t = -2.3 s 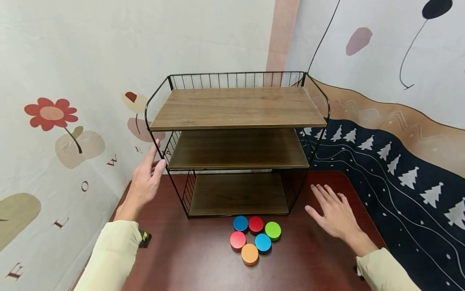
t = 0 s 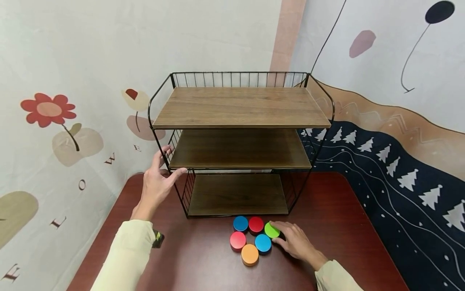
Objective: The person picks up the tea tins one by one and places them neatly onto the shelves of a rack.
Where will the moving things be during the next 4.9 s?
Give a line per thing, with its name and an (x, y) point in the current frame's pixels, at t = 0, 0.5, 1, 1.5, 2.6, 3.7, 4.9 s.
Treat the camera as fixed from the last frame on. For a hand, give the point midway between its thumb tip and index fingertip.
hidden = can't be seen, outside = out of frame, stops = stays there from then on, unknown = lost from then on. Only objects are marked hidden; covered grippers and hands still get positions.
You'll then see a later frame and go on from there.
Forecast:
green round tea tin: (272, 230) (272, 231) (277, 225) (278, 215) (280, 192) (300, 136) (314, 109)
right hand: (265, 232) (265, 232) (271, 227) (272, 218) (273, 195) (296, 137) (309, 106)

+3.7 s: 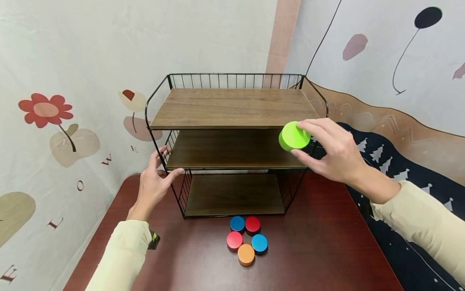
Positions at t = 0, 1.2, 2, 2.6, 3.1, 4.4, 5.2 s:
green round tea tin: (294, 137) (308, 110) stops
right hand: (290, 137) (303, 107) (311, 108) (312, 137) (292, 169) (258, 224) (251, 245)

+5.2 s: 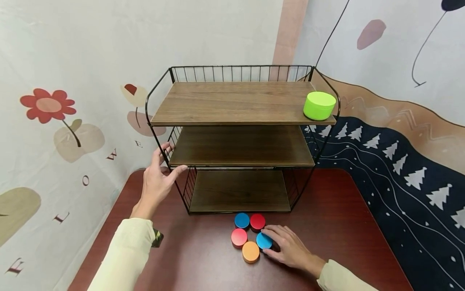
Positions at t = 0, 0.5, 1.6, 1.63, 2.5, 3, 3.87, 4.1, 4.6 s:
blue round tea tin: (264, 241) (264, 241) (264, 241) (264, 241) (270, 239) (271, 232) (273, 205) (274, 199) (271, 181)
right hand: (256, 242) (255, 244) (256, 244) (256, 244) (262, 241) (262, 235) (264, 210) (264, 203) (260, 185)

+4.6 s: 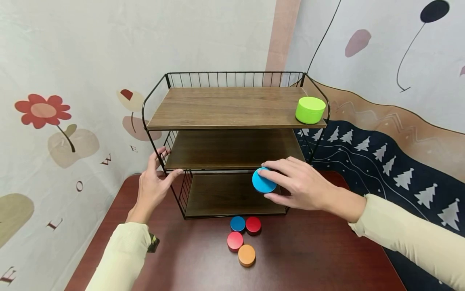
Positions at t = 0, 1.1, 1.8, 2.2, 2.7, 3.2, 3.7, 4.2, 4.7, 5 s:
blue round tea tin: (264, 181) (272, 131) (281, 111) (282, 110) stops
right hand: (255, 187) (263, 134) (272, 112) (273, 109) (276, 107) (281, 102) (284, 123) (271, 162) (264, 194) (257, 209)

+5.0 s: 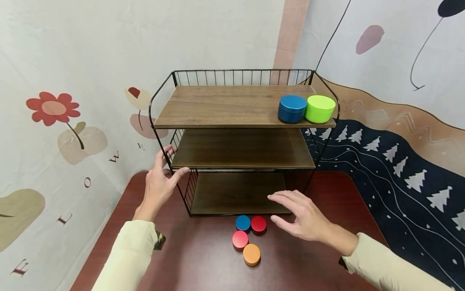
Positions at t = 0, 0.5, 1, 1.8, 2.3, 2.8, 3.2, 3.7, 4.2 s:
right hand: (263, 209) (259, 221) (253, 238) (244, 254) (242, 255) (242, 255) (244, 258) (249, 259) (250, 258)

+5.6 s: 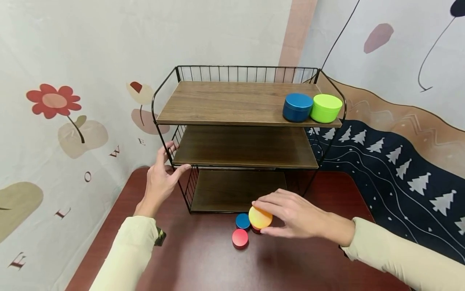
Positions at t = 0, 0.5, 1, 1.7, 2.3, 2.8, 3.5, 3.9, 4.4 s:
orange round tea tin: (261, 217) (260, 187) (260, 159) (265, 128) (272, 105) stops
right hand: (251, 221) (250, 191) (249, 162) (256, 130) (262, 104) (262, 103) (261, 105) (266, 98) (283, 112)

